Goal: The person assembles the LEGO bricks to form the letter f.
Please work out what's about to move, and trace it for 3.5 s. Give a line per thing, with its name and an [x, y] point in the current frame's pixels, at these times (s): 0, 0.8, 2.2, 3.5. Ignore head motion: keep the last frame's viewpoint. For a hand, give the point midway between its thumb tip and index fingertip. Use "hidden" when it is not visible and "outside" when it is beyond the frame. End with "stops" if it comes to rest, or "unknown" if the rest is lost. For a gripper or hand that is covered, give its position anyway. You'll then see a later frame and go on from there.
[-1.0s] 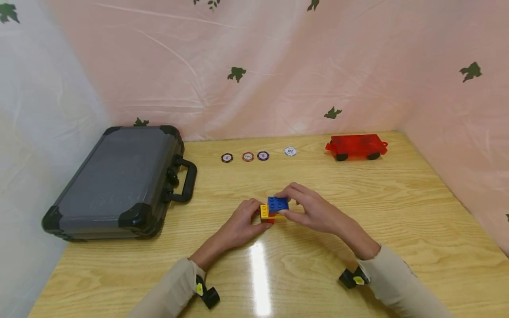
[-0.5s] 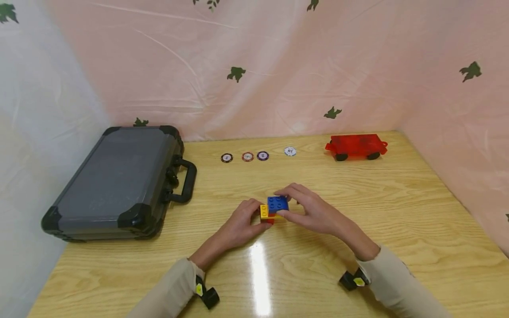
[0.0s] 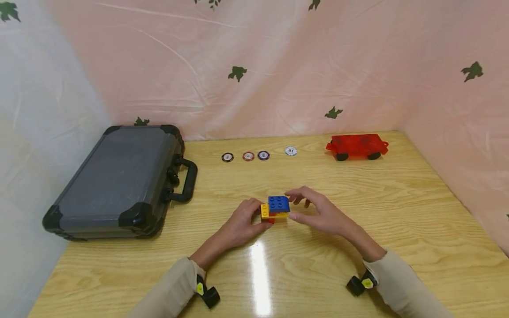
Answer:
red, yellow and blue LEGO assembly: [275, 209] [275, 210] [274, 196] hidden
left hand: [271, 218] [269, 215] [265, 198] unknown

